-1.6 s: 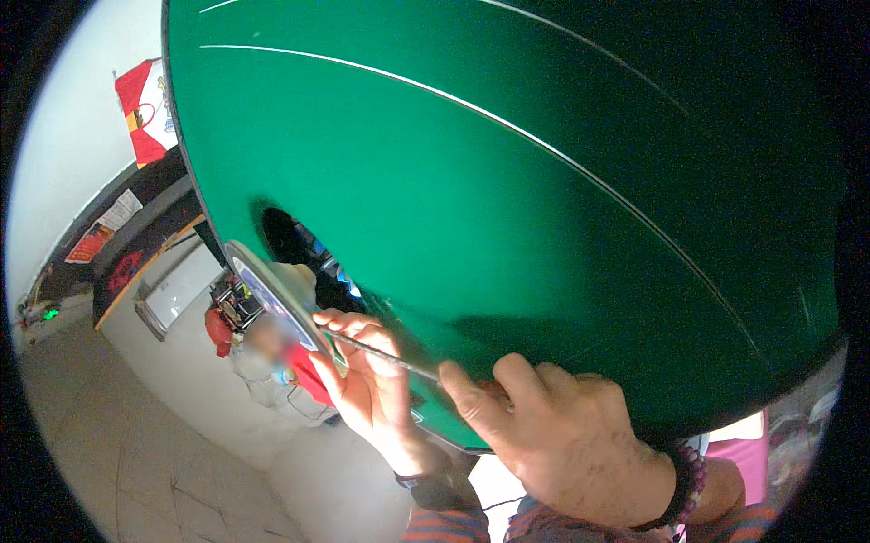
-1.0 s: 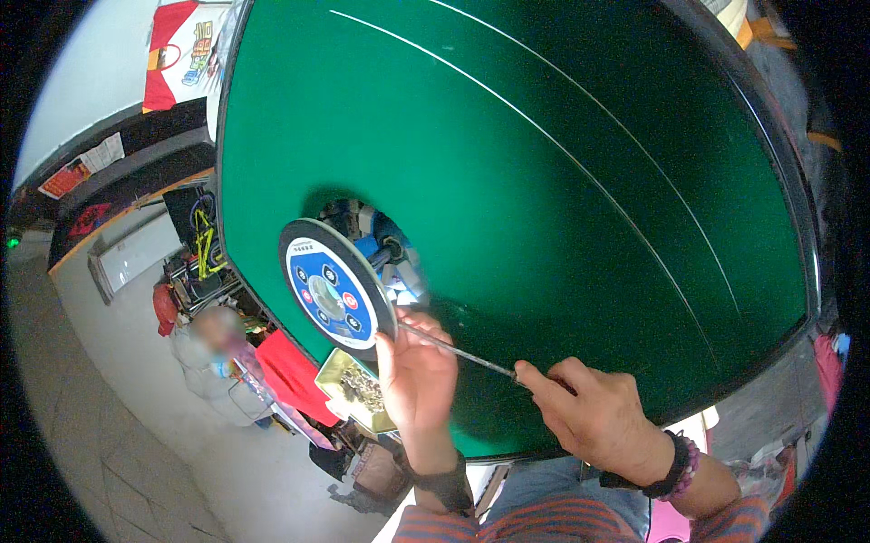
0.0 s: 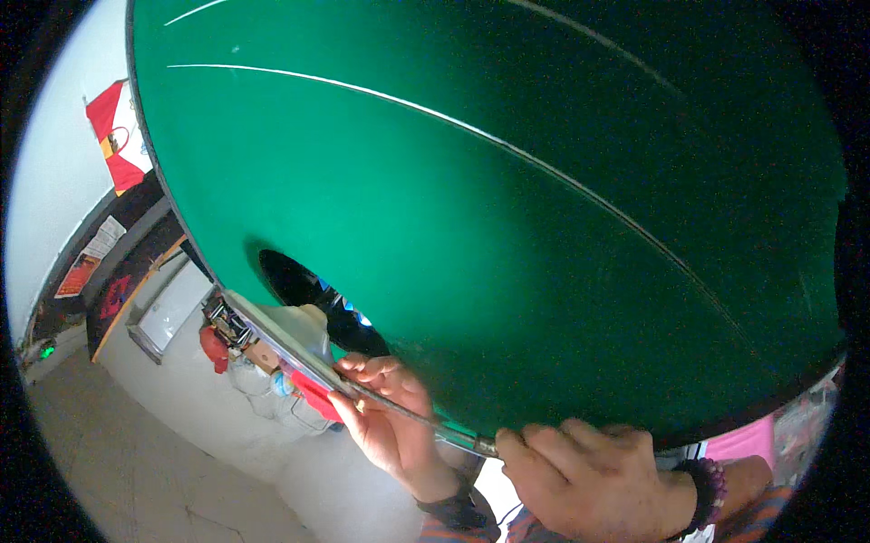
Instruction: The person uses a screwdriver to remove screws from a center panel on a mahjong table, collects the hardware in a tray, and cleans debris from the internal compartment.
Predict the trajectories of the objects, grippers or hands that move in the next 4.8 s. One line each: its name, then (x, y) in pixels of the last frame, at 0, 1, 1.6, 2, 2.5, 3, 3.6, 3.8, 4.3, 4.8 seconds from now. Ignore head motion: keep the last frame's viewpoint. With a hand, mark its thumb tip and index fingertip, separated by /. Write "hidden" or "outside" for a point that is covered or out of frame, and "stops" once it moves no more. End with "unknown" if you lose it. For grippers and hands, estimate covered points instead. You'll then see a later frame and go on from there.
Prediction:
wooden-handled screwdriver: (489, 448) (464, 427) (444, 406) (461, 394) (490, 361) (507, 360) (520, 355) (515, 358) (534, 333) (508, 347)
round blue and white control panel: (283, 339) (271, 331) (264, 305) (273, 317) (293, 300) (302, 295) (306, 290) (311, 287) stops
left hand: (327, 396)/(337, 360) (318, 393)/(323, 360) (297, 365)/(308, 331) (325, 349)/(335, 316) (349, 325)/(352, 305) (374, 310)/(368, 294) (362, 315)/(365, 304) (367, 310)/(367, 300) stops
right hand: (521, 480)/(515, 450) (493, 451)/(489, 419) (477, 414)/(478, 393) (505, 414)/(501, 395) (509, 386)/(521, 361) (513, 362)/(535, 365) (533, 368)/(536, 360) (529, 364)/(523, 346) (550, 353)/(555, 336) (517, 371)/(517, 353)

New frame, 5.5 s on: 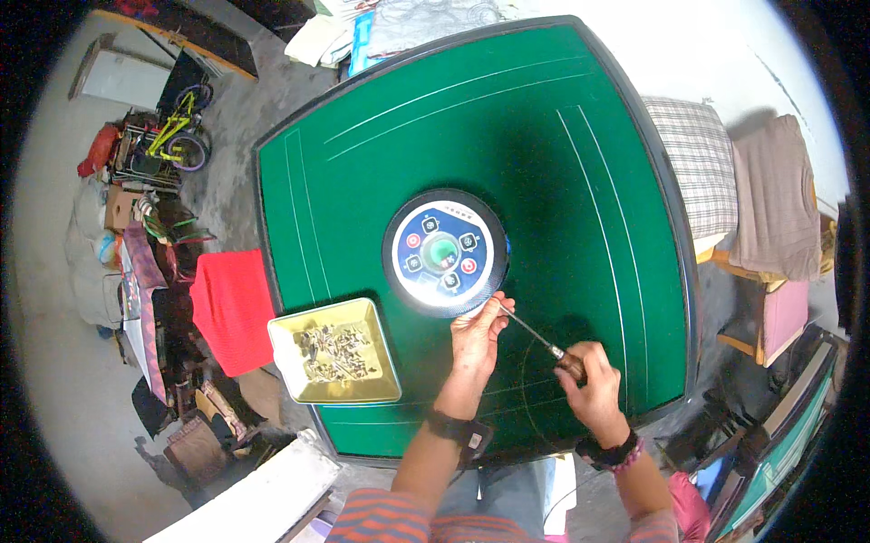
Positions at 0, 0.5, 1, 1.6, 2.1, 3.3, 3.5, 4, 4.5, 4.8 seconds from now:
left hand: (495, 298)/(499, 293) (496, 300)/(502, 296) (477, 299)/(485, 292) (472, 299)/(478, 287) (470, 300)/(476, 289) (469, 301)/(474, 291) (466, 301)/(467, 290) (470, 301)/(476, 292) stops
right hand: (559, 368)/(568, 351) (567, 357)/(565, 353) (560, 364)/(554, 354) (562, 356)/(547, 363) (552, 363)/(555, 343) (557, 355)/(540, 364) (548, 367)/(552, 345) (554, 357)/(536, 366) (554, 367)/(550, 353) (557, 358)/(538, 366)

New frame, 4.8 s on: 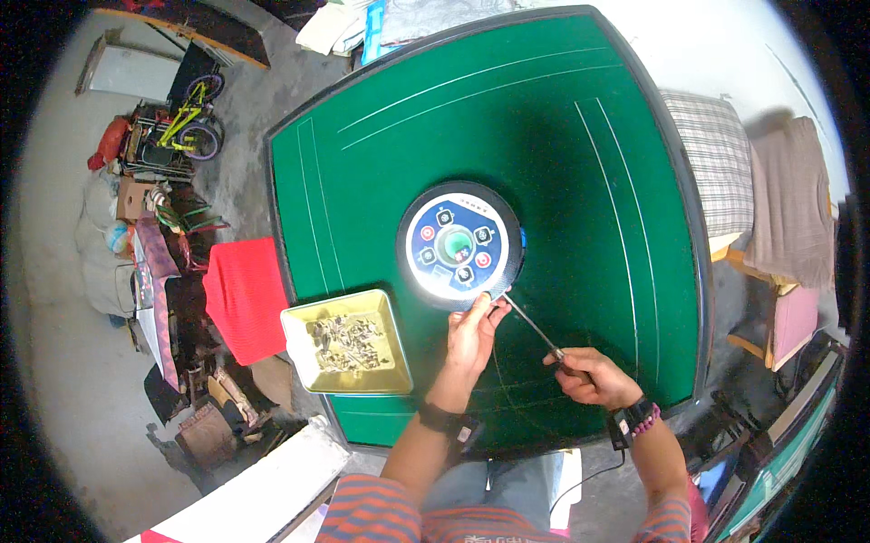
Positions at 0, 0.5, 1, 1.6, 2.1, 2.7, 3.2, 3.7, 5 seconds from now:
wooden-handled screwdriver: (559, 354) (597, 306) (538, 218) (556, 211) (546, 193) (540, 191) (544, 183) (589, 226) (419, 347)
round blue and white control panel: (455, 246) (460, 244) (477, 245) (478, 245) (476, 245) (467, 247) (466, 244) (448, 251) (448, 251)
gold metal tray of screws: (347, 343) (347, 343) (347, 343) (347, 343) (347, 343) (347, 343) (347, 343) (347, 343) (352, 310)
left hand: (483, 296)/(488, 286) (426, 290)/(427, 283) (432, 278)/(423, 272) (439, 280)/(437, 276) (446, 273)/(455, 273) (449, 278)/(455, 273) (459, 271)/(465, 270) (432, 327)/(425, 313) (340, 356)/(340, 346)
right hand: (566, 355)/(547, 362) (575, 313)/(583, 319) (528, 237)/(544, 242) (537, 230)/(545, 233) (531, 212)/(534, 211) (529, 210)/(531, 202) (531, 198)/(531, 195) (565, 236)/(567, 230) (401, 346)/(406, 353)

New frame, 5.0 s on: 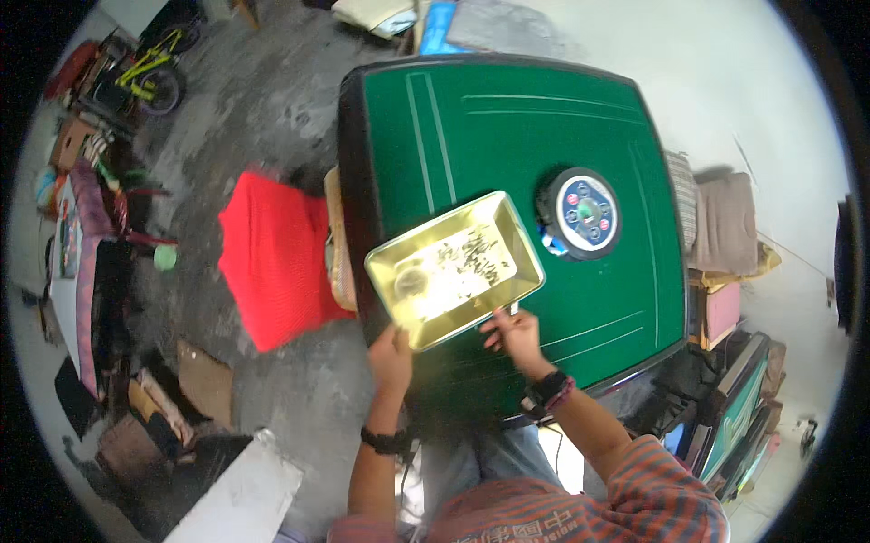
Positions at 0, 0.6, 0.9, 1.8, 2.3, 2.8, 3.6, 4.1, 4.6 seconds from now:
wooden-handled screwdriver: (514, 307) (531, 261) (596, 255) (608, 216) (608, 223) (610, 229) (615, 236) (622, 270) (513, 356)
gold metal tray of screws: (455, 269) (448, 216) stops
left hand: (402, 332)/(397, 322) (370, 316)/(365, 305) (406, 368)/(405, 361) (502, 283)/(498, 273) (529, 237)/(534, 236) (528, 234)/(532, 232) (534, 242)/(522, 239) (460, 304)/(462, 296) (324, 334)/(330, 327)
right hand: (496, 308)/(493, 318) (526, 258)/(521, 264) (587, 245)/(582, 255) (593, 215)/(591, 222) (593, 224)/(593, 227) (595, 227)/(594, 232) (597, 234)/(595, 238) (601, 259)/(595, 268) (502, 355)/(502, 355)

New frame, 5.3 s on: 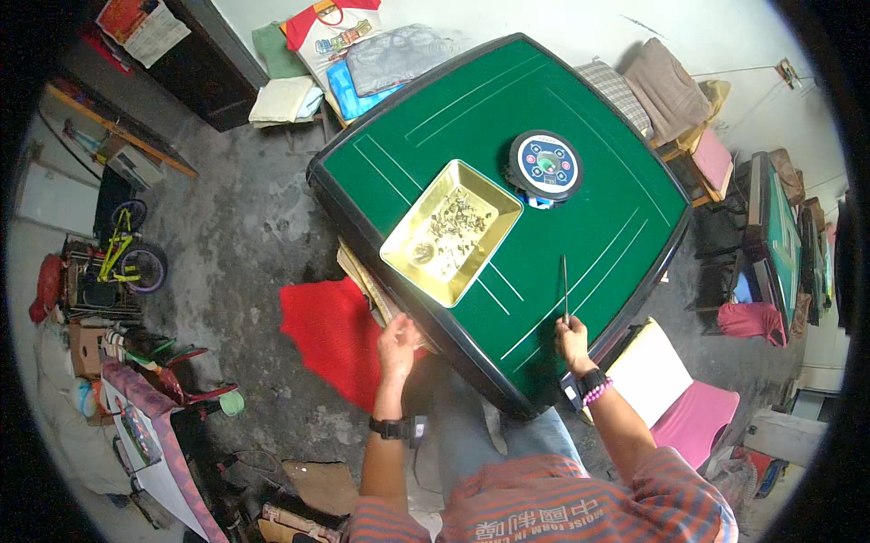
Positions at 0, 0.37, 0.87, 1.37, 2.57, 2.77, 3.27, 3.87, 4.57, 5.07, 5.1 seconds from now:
wooden-handled screwdriver: (567, 316) (506, 290) (470, 222) (498, 270) (453, 261) (396, 322) (271, 341) (231, 220) (331, 118) (415, 109) (417, 106)
gold metal tray of screws: (451, 231) (456, 233) (421, 188) (420, 184) (420, 184) (420, 184) (420, 184) (440, 190) (490, 295) (505, 260) (505, 260)
left hand: (410, 324)/(405, 314) (402, 280)/(402, 279) (412, 295)/(410, 282) (426, 326)/(431, 318) (438, 353)/(433, 331) (393, 364)/(402, 357) (255, 353)/(265, 342) (212, 227)/(222, 231) (310, 113)/(319, 115) (390, 104)/(401, 101) (393, 102)/(404, 98)
right hand: (554, 324)/(556, 323) (491, 289)/(494, 285) (455, 225)/(461, 227) (490, 267)/(491, 275) (442, 290)/(434, 307) (391, 319)/(383, 337) (287, 308)/(284, 309) (433, 244)/(425, 246) (445, 334)/(445, 333) (478, 246)/(456, 240) (495, 225)/(476, 222)

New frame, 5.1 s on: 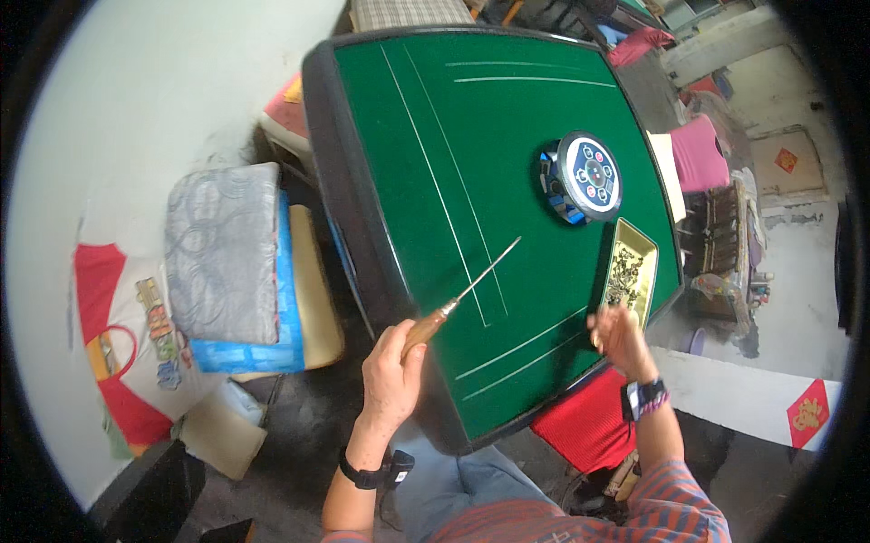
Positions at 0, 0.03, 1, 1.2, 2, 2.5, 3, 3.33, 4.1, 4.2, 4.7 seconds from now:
wooden-handled screwdriver: (449, 307) (447, 302) (471, 283) (478, 269) (516, 220) (519, 209) (519, 204) (517, 196) (519, 206) (520, 208) (524, 197)
round blue and white control panel: (593, 175) (593, 175) (608, 182) (604, 179) (590, 175) (590, 175) (590, 175) (590, 175) (590, 175) (602, 188) (614, 201)
left hand: (421, 344)/(411, 322) (420, 338)/(410, 315) (441, 326)/(431, 293) (449, 309)/(439, 275) (493, 260)/(484, 234) (498, 248)/(487, 223) (491, 239)/(485, 214) (486, 228)/(485, 200) (508, 224)/(488, 215) (509, 226)/(490, 214) (518, 209)/(502, 213)
right hand: (627, 296)/(603, 310) (629, 275)/(602, 286) (634, 216)/(623, 222) (630, 215)/(613, 220) (556, 199)/(550, 211) (560, 199)/(554, 201) (564, 202)/(556, 202) (568, 203)/(558, 204) (612, 236)/(591, 235) (639, 228)/(613, 231) (638, 191)/(622, 193)

